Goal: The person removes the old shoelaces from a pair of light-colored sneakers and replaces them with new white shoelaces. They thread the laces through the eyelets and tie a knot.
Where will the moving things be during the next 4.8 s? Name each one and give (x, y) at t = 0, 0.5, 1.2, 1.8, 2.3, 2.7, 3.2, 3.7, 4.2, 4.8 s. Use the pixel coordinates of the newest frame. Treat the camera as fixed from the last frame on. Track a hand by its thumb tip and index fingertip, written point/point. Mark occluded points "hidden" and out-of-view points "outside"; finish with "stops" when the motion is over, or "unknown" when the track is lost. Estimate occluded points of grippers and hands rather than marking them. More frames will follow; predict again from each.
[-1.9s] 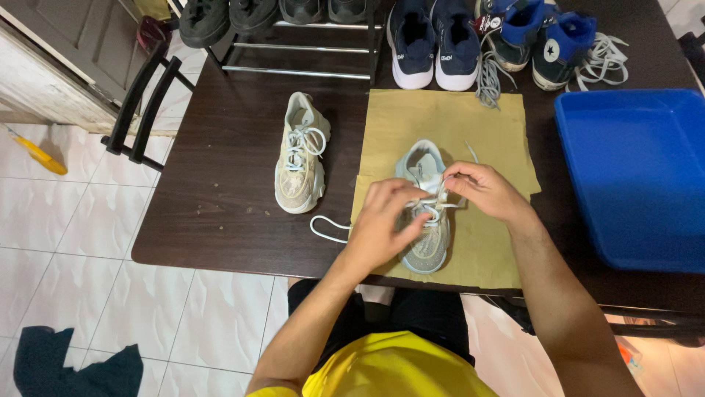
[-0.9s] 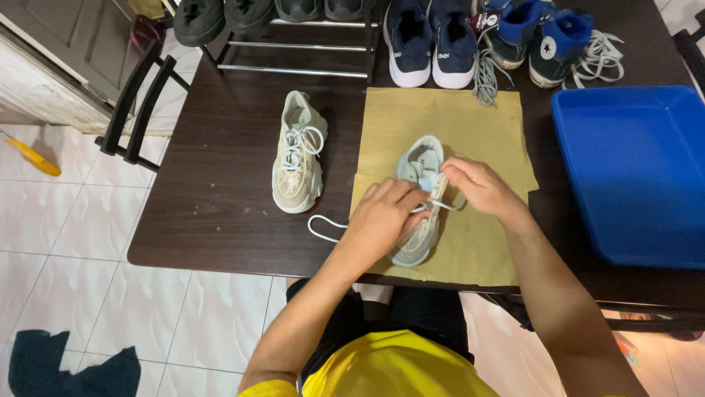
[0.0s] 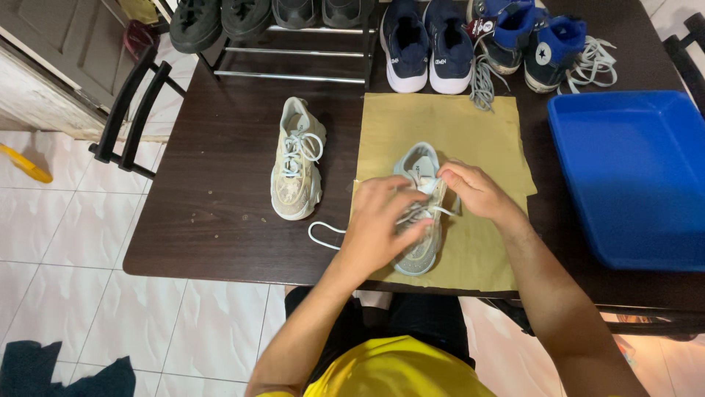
beige and grey sneaker: (421, 208) (423, 214) (415, 213) (419, 213) (417, 213) (422, 212) (422, 213) (427, 214) (417, 207) (418, 229)
white shoelace: (424, 212) (425, 220) (411, 213) (423, 217) (410, 213) (430, 220) (431, 219) (425, 219) (416, 213) (441, 223)
left hand: (421, 224)/(414, 202) (426, 217)/(424, 204) (372, 209)/(370, 204) (419, 219)/(421, 204) (356, 209)/(356, 205) (424, 223)/(425, 207) (427, 213)/(425, 205) (393, 240)/(393, 237) (407, 214)/(402, 202) (459, 198)/(445, 196)
right hand: (445, 175)/(439, 179) (435, 190)/(440, 190) (431, 189)/(433, 189) (440, 196)/(435, 191) (442, 193)/(438, 195) (442, 192)/(440, 195) (444, 190)/(441, 200) (449, 184)/(446, 193) (444, 190)/(440, 190) (447, 190)/(437, 184)

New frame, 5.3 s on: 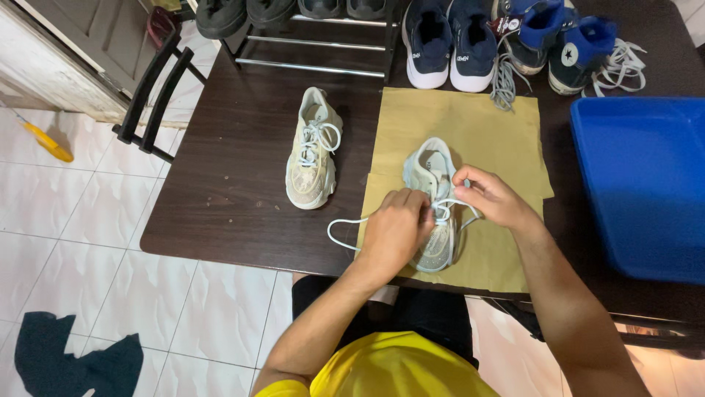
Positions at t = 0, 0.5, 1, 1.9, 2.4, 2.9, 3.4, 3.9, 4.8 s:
white shoelace: (441, 211) (432, 212) (433, 212) (437, 213) (424, 209) (437, 215) (421, 214) (438, 215) (433, 216)
left hand: (430, 212)/(425, 204) (418, 212)/(416, 210) (419, 206)/(414, 196) (425, 208)/(433, 186) (361, 206)/(359, 200) (430, 212)/(426, 201) (339, 206)/(331, 208) (431, 208)/(426, 201) (419, 211)/(440, 190)

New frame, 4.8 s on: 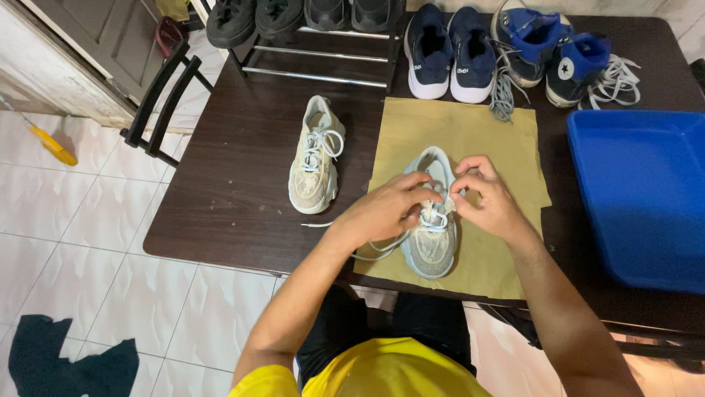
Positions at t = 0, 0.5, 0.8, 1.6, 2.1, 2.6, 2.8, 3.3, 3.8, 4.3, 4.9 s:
white shoelace: (432, 221) (424, 216) (424, 215) (423, 215) (425, 215) (425, 214) (428, 210) (419, 216) (425, 213) (418, 218) (419, 215)
left hand: (418, 216)/(439, 195) (415, 207)/(419, 200) (415, 206)/(419, 199) (417, 206)/(422, 195) (416, 205)/(422, 196) (416, 206)/(422, 197) (416, 205)/(422, 197) (416, 206)/(422, 198) (415, 205)/(421, 198) (415, 211)/(424, 202) (416, 213)/(420, 204)
right hand: (457, 198)/(456, 193) (446, 206)/(429, 198) (431, 213)/(429, 208) (430, 209)/(431, 203) (468, 181)/(477, 162) (454, 203)/(454, 202) (515, 170)/(519, 176) (431, 218)/(429, 210) (490, 184)/(493, 188) (430, 213)/(428, 204) (434, 207)/(441, 206)

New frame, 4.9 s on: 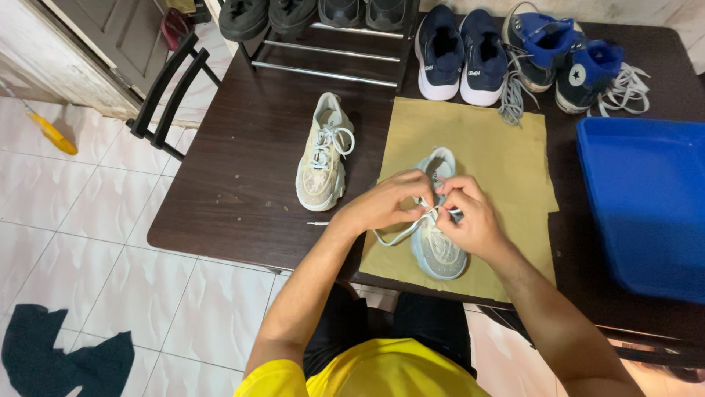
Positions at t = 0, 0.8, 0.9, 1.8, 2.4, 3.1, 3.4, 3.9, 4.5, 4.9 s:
white shoelace: (430, 217) (445, 225) (445, 225) (445, 225) (433, 219) (434, 223) (435, 222) (436, 221) (437, 223) (446, 218)
left hand: (424, 216)/(429, 207) (438, 231)/(436, 207) (445, 238)/(446, 216) (441, 214)/(441, 196) (447, 190)/(443, 179) (441, 183)/(443, 178) (441, 183)/(440, 179) (440, 184)/(442, 179) (437, 186)/(438, 173) (439, 235)/(431, 224)
right hand: (442, 209)/(449, 209) (547, 155)/(526, 158) (496, 177)/(488, 169) (458, 202)/(467, 198) (442, 224)/(450, 210) (475, 230)/(482, 239) (556, 200)/(545, 208) (477, 190)/(484, 176) (512, 166)/(524, 157) (455, 210)/(447, 205)

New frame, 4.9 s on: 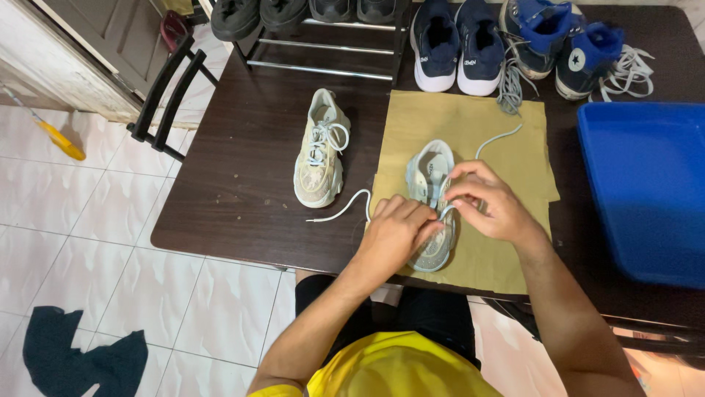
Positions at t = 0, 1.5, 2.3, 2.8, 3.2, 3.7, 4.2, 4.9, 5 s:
white shoelace: (443, 213) (435, 223) (431, 227) (457, 211) (423, 230) (456, 218) (422, 228) (384, 229) (400, 228)
left hand: (439, 230)/(431, 218) (425, 229)/(413, 228) (407, 254)/(406, 251) (457, 239)/(445, 230) (363, 251)/(355, 249) (454, 232)/(442, 220) (367, 254)/(353, 252) (456, 241)/(448, 234) (448, 261)/(438, 253)
right hand: (456, 203)/(447, 198) (463, 187)/(457, 189) (462, 188)/(457, 188) (461, 188)/(456, 188) (459, 187)/(456, 188) (460, 186)/(456, 188) (459, 186)/(456, 187) (463, 185)/(460, 189) (464, 184)/(461, 188)

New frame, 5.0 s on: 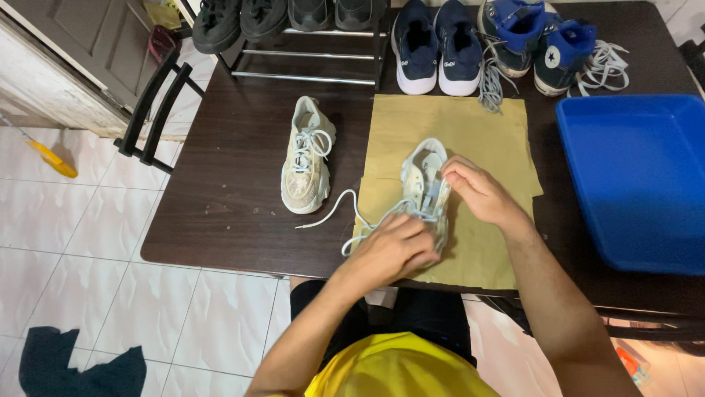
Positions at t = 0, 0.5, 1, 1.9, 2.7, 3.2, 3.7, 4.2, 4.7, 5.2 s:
white shoelace: (380, 224) (410, 225) (414, 224) (417, 218) (422, 218) stops
left hand: (434, 255)/(424, 247) (397, 217)/(405, 201) (407, 213)/(424, 202) (413, 200)/(429, 188) (409, 193)/(421, 182) (412, 205)/(420, 190) (405, 182)/(416, 167) (413, 178)/(418, 172) (411, 178)/(421, 168) (408, 175)/(415, 169)
right hand: (448, 178)/(445, 182) (441, 189)/(443, 183) (424, 226)/(428, 217) (427, 221)/(428, 215) (452, 223)/(448, 231) (459, 216)/(456, 228) (463, 180)/(457, 192) (449, 226)/(453, 224) (448, 210)/(450, 202) (450, 230)/(451, 227)

